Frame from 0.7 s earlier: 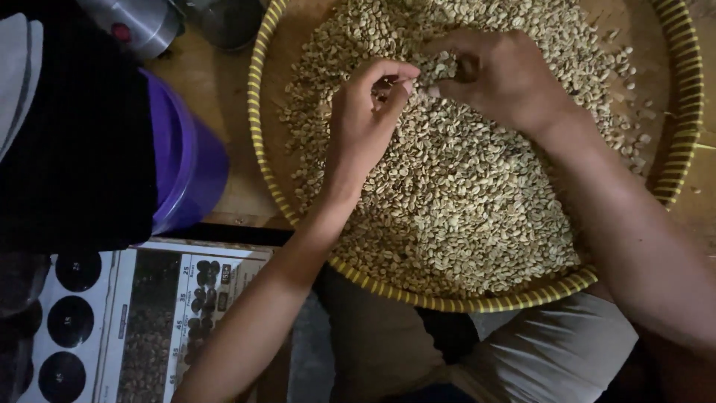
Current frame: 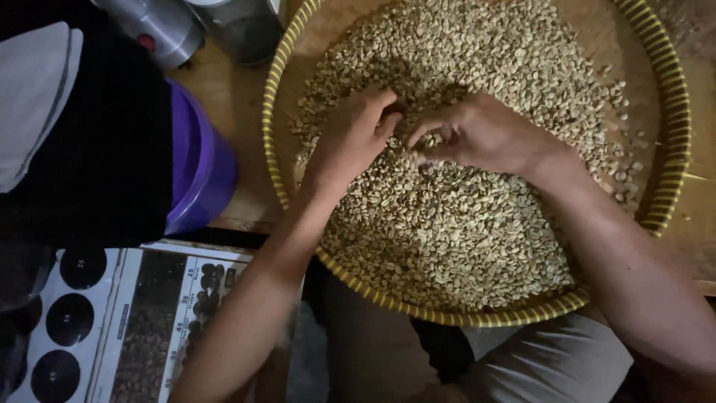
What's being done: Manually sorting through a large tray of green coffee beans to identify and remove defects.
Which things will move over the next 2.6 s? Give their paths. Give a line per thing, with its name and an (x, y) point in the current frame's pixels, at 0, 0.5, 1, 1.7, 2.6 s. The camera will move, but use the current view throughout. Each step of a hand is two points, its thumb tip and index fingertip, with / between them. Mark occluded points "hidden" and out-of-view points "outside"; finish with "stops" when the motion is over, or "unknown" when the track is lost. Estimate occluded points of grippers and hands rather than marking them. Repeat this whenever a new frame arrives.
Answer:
green coffee bean: hidden hidden hidden (440, 206) (459, 100)
right hand: (421, 160)/(410, 132) (416, 193)/(397, 154) (440, 160)/(432, 147) (455, 205)/(437, 204) (465, 89)/(477, 119)

